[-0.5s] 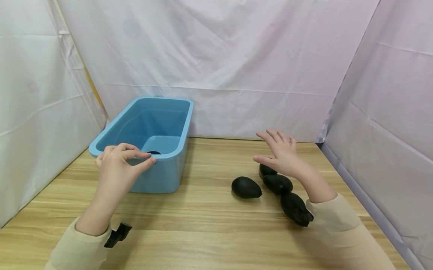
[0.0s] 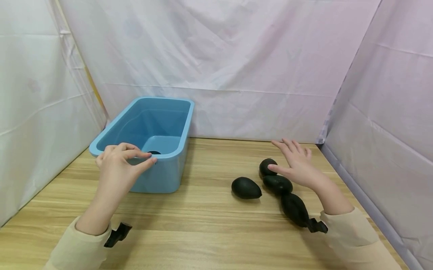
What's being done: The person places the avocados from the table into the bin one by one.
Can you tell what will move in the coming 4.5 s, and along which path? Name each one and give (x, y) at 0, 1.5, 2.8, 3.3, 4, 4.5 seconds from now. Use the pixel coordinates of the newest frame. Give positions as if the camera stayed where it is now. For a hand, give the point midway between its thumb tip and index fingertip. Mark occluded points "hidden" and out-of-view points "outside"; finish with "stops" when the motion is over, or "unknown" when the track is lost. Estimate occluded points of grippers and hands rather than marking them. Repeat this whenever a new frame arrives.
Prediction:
right hand: (272, 154) (288, 166) (292, 176) (289, 180) (285, 184) (284, 184)

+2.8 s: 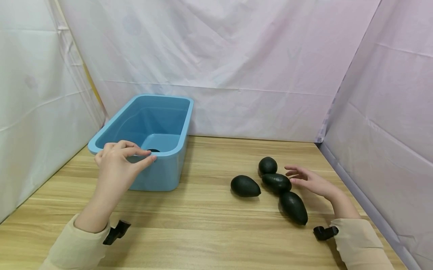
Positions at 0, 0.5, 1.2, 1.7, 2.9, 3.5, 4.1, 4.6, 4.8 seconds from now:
glossy dark green avocado: (277, 182) (277, 182) (276, 182) (277, 183) (280, 179) (279, 177) (276, 174) (275, 172) (274, 170)
right hand: (290, 175) (287, 179) (284, 182) (283, 183) (285, 178) (284, 175) (282, 173) (281, 170) (279, 169)

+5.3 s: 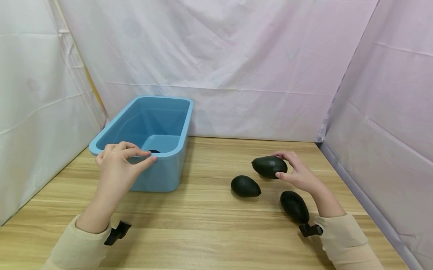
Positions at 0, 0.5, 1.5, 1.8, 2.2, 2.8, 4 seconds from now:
glossy dark green avocado: (270, 167) (265, 163) (255, 160) (251, 158) (247, 154) (242, 145) (219, 130)
right hand: (275, 166) (271, 163) (260, 158) (257, 157) (253, 153) (247, 144) (225, 128)

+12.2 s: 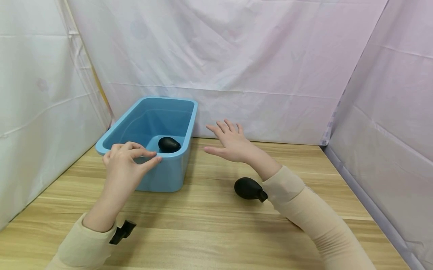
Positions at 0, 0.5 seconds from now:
right hand: (206, 137) (218, 136)

